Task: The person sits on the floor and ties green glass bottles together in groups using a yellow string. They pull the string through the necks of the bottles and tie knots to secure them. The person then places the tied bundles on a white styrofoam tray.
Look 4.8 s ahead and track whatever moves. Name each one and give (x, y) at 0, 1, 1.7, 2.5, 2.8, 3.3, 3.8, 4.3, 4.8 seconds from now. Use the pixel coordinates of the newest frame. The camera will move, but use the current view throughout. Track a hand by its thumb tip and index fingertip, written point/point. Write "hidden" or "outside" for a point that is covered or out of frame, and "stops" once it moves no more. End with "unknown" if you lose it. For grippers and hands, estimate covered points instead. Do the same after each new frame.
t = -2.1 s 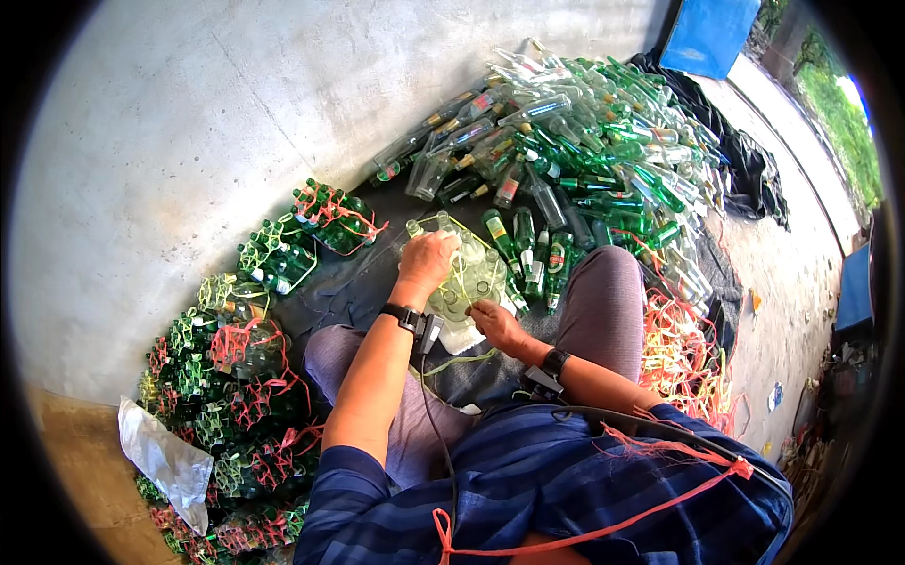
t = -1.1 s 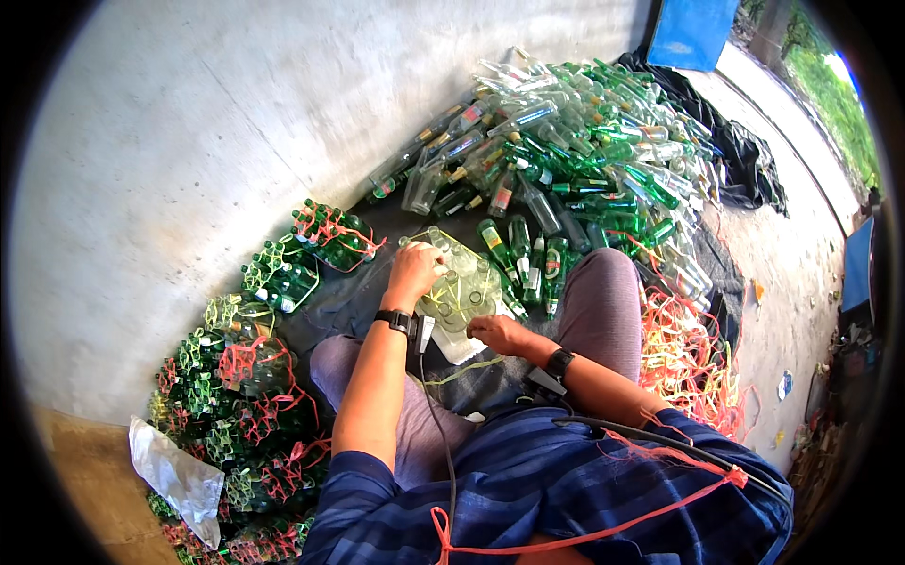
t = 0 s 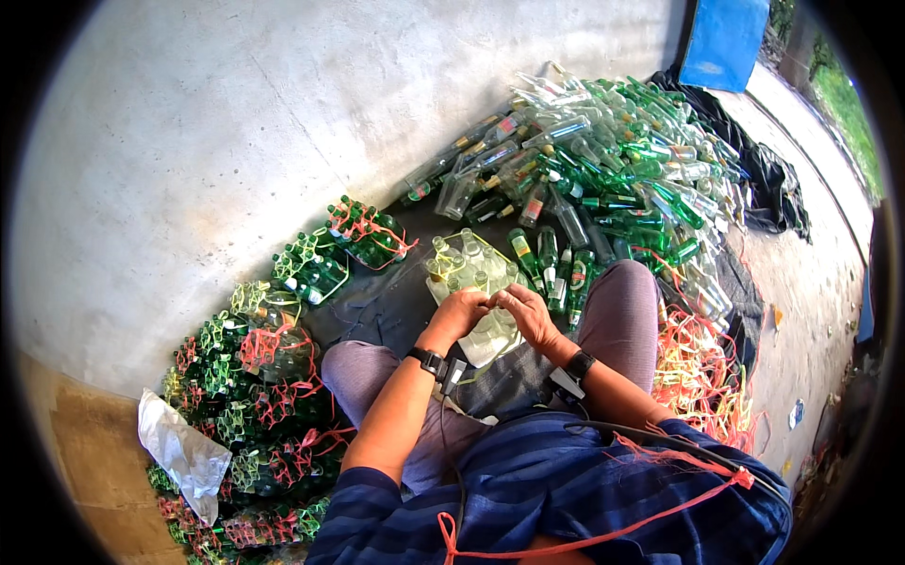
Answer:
yellow string: (491, 302) (496, 300) (501, 288) (509, 294) (508, 293) (516, 295) (514, 279) (519, 277) (512, 298)
left hand: (487, 308)/(485, 306) (484, 308)/(490, 300) (495, 305)/(493, 304) (491, 300)/(489, 302) (492, 301)/(492, 303) (494, 301)/(494, 304) (500, 301)/(499, 304) (502, 302)/(501, 300) (476, 316)/(455, 307)
right hand: (502, 293)/(495, 306) (508, 291)/(511, 314) (522, 252)/(515, 266) (518, 281)/(520, 282) (518, 286)/(521, 292) (528, 292)/(529, 284) (530, 289)/(524, 260) (530, 286)/(525, 258) (521, 291)/(515, 265)

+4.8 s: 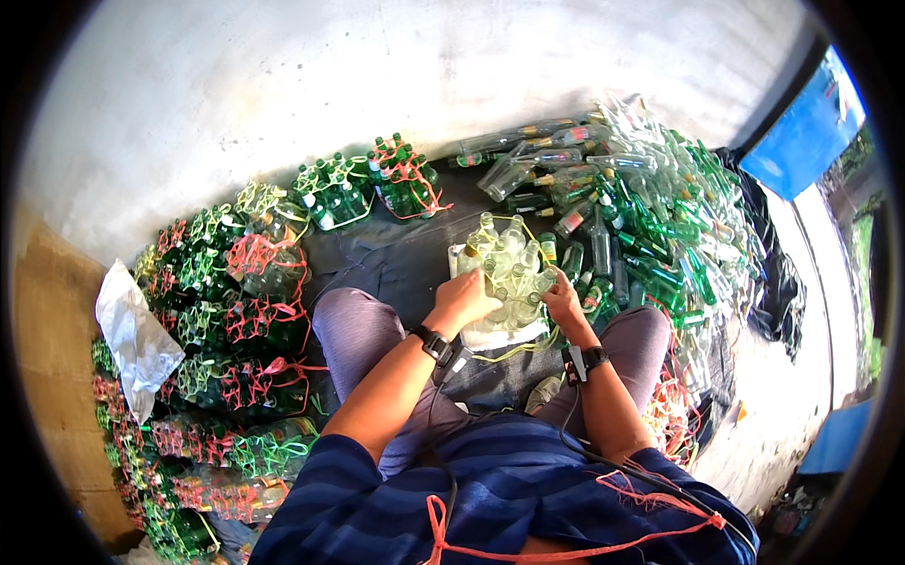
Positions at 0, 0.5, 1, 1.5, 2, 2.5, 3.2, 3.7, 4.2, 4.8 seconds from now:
bundle of clear glass bottles: (506, 268) (508, 267) (510, 267) (510, 267) (518, 262) (514, 260) (516, 260) (517, 260) (525, 266) (518, 264)
yellow string: (534, 299) (533, 300) (533, 301) (493, 281) (508, 296) (503, 291) (507, 289) (511, 289) (517, 298) (502, 291)
left hand: (497, 304)/(478, 287) (517, 308)/(481, 289) (502, 301)/(476, 263) (477, 280)/(471, 270) (505, 306)/(508, 299) (500, 298)/(501, 299) (502, 300)/(498, 296) (497, 286)/(495, 287) (497, 283)/(496, 281) (496, 264)/(497, 260)
right hand: (543, 295)/(546, 268) (539, 295)/(542, 269) (538, 297)/(541, 274) (513, 310)/(521, 290) (511, 309)/(520, 285) (501, 301)/(515, 286) (503, 300)/(516, 289) (508, 305)/(522, 285) (526, 318)/(521, 314) (510, 311)/(501, 317)

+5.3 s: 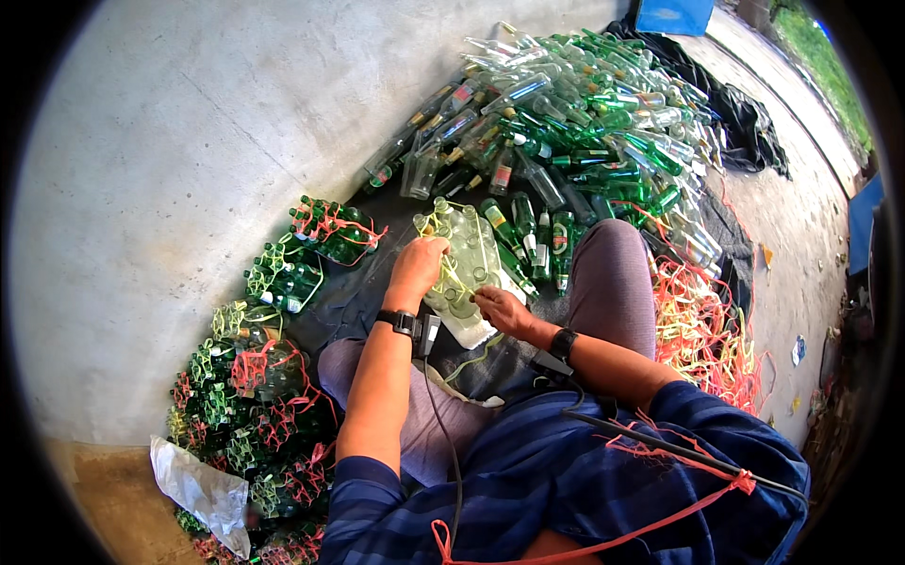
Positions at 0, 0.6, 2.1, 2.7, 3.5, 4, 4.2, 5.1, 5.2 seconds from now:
yellow string: (461, 285) (462, 283) (474, 285) (474, 285) (475, 283) (476, 275) (477, 267) stops
left hand: (442, 254)/(444, 252) (451, 252)/(456, 249) (466, 289)/(463, 285) (471, 289)/(468, 289) stops
right hand: (475, 298)/(474, 307) (477, 299)/(474, 301) (489, 283)/(485, 292) (487, 273)/(483, 287) (484, 284)/(491, 299) (479, 249)/(484, 263) (483, 230)/(486, 241) (490, 257)/(491, 262) (490, 260)/(492, 263)

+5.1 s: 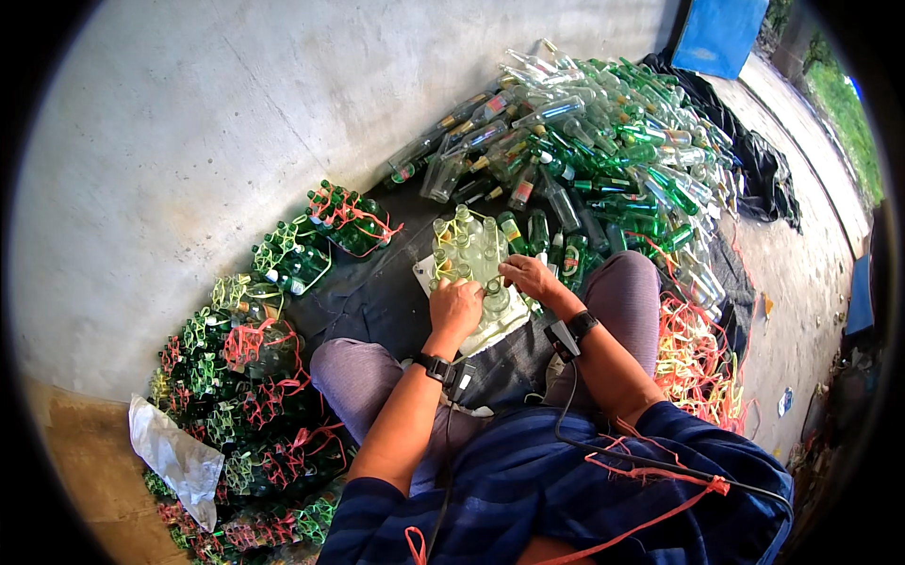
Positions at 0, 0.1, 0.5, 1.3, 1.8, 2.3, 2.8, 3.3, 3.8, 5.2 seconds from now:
yellow string: (493, 280) (494, 281) (494, 282) (480, 288) (455, 293) (453, 278) (460, 277) (468, 277) (475, 281) (482, 283)
left hand: (481, 292)/(475, 295) (481, 292)/(476, 294) (483, 292)/(476, 295) (471, 313)/(430, 295) (422, 283)/(417, 268) (449, 292)/(451, 279) (458, 293)/(458, 287) (466, 293)/(470, 291) (468, 290)/(466, 286) (457, 280)/(459, 277)
right hand: (504, 269)/(504, 274) (504, 272)/(504, 275) (505, 277)/(505, 278) (500, 278)/(486, 249) (477, 298)/(482, 268) (463, 297)/(467, 263) (468, 296)/(471, 258) (463, 293)/(471, 262) (468, 292)/(478, 268) (490, 289)/(494, 290)

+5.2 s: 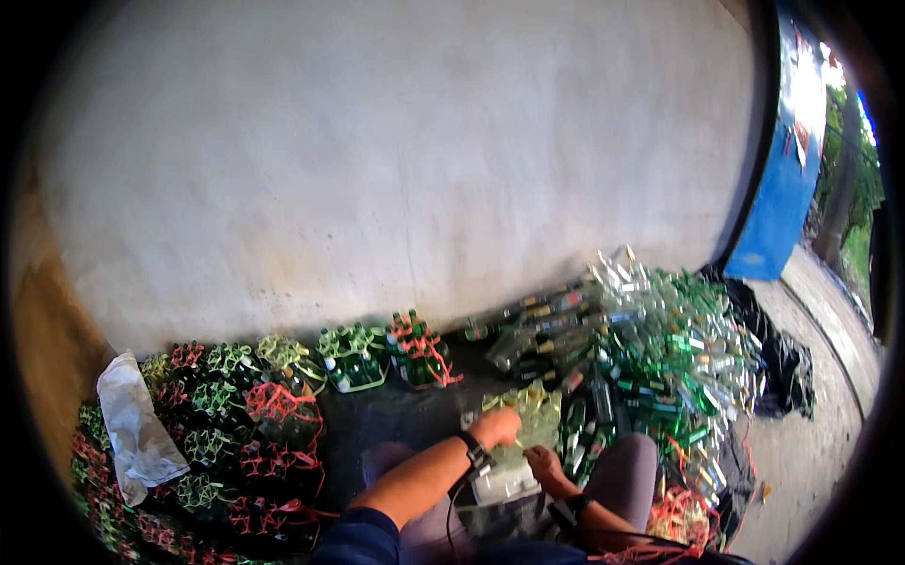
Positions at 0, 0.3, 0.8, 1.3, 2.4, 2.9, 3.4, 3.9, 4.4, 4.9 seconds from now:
yellow string: (520, 445) (509, 445) (505, 439) (504, 434) (507, 438) (508, 441) (513, 445) (513, 441) (517, 443) (523, 437)
left hand: (503, 436)/(504, 435) (495, 432)/(499, 432) (492, 417)/(493, 417) (498, 406)/(501, 408) (507, 412)/(508, 409) (503, 411)/(506, 409) (508, 447)/(508, 440) (505, 445)/(506, 436) (509, 444)/(511, 438) (514, 438)/(508, 440)
right hand: (525, 452)/(526, 454) (516, 456)/(513, 461) (513, 450)/(507, 451) (512, 450)/(506, 448) (511, 455)/(507, 452) (517, 456)/(513, 458) (516, 454)/(514, 455) (519, 456)/(517, 455) (522, 458)/(518, 456) (535, 442)/(527, 439)

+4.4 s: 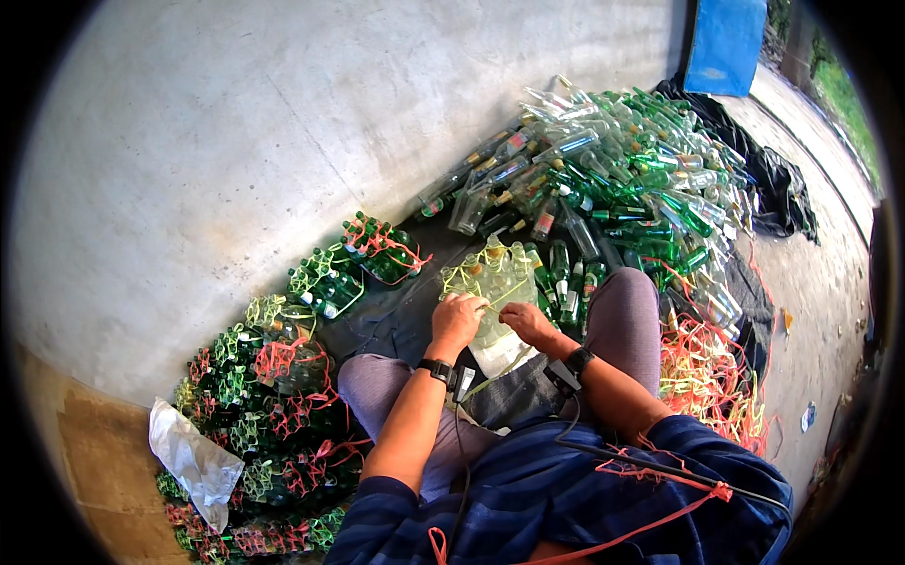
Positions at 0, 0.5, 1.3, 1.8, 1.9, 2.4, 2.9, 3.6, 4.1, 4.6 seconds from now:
yellow string: (493, 308) (497, 299) (495, 285) (502, 291) (502, 290) (506, 298) (513, 295) (505, 294) (496, 300) (496, 309)
left hand: (485, 311)/(485, 304) (490, 303)/(484, 306) (493, 299)/(489, 294) (491, 301)/(492, 298) (491, 302)/(492, 300) (494, 303)/(492, 299) (497, 301)/(494, 298) (494, 307)/(491, 299) (481, 319)/(442, 308) (467, 314)/(448, 301)
right hand: (505, 322)/(501, 320) (509, 301)/(500, 300) (507, 274)/(496, 276) (519, 283)/(511, 283) (520, 284)/(512, 286) (520, 297)/(517, 299) (528, 296)/(538, 285) (520, 291)/(521, 275) (519, 290)/(525, 273) (517, 312)/(524, 300)

